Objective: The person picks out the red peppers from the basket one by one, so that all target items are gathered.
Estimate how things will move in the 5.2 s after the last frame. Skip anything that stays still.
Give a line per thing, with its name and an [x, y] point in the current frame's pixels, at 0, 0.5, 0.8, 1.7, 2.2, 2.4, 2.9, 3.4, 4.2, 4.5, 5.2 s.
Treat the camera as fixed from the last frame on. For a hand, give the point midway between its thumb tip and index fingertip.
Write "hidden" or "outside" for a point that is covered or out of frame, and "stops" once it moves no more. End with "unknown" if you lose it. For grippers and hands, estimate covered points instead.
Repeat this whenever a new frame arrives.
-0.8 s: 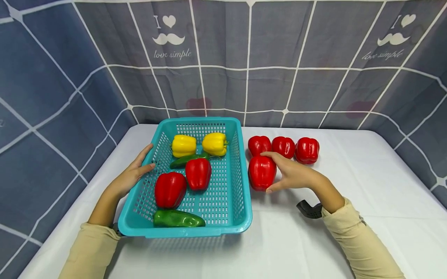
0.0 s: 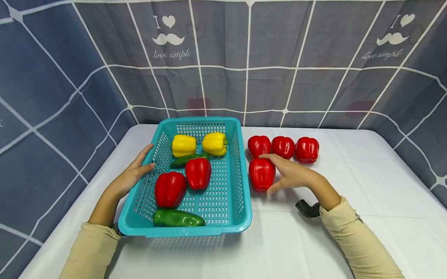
right hand: [262, 176] [262, 178] [262, 178] [264, 176] [261, 163] [251, 155] [216, 154] [200, 170] [193, 177] [193, 181] [194, 182]

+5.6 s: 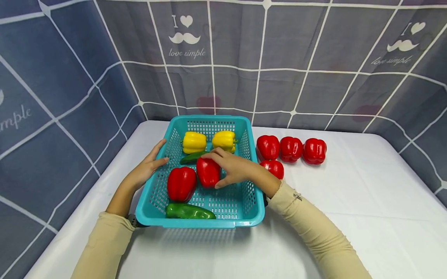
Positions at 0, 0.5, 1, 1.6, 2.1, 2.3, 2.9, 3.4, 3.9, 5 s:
red bell pepper: [208, 171] [209, 171] [221, 168] [249, 160] [266, 159] [272, 159] [298, 154] [305, 161] [303, 170] [301, 172]
right hand: [206, 173] [208, 174] [221, 171] [250, 162] [266, 160] [272, 160] [295, 157] [303, 165] [300, 173] [295, 175]

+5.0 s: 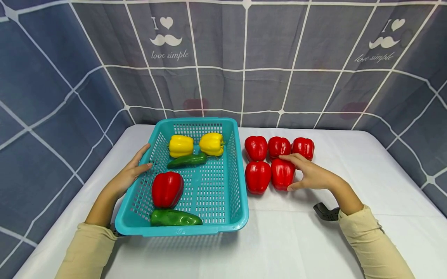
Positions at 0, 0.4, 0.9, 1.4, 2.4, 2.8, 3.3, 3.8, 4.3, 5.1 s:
red bell pepper: [168, 190] [168, 190] [168, 190] [168, 190] [168, 190] [168, 190] [168, 190] [166, 192] [168, 191] [190, 172]
right hand: [282, 175] [284, 175] [285, 176] [288, 172] [202, 139] [168, 165] [162, 189] [160, 193] [162, 192] [185, 174]

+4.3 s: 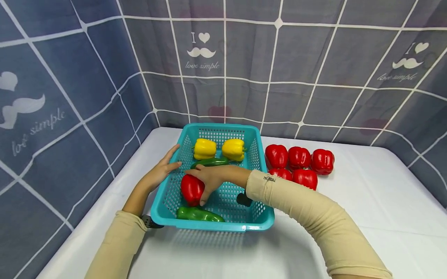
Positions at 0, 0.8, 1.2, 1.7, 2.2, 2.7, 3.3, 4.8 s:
red bell pepper: [193, 189] [215, 172] [229, 164] [263, 154] [296, 157] [324, 164] [336, 174] [331, 187]
right hand: [189, 189] [212, 172] [227, 165] [262, 155] [296, 157] [325, 166] [338, 176] [332, 190]

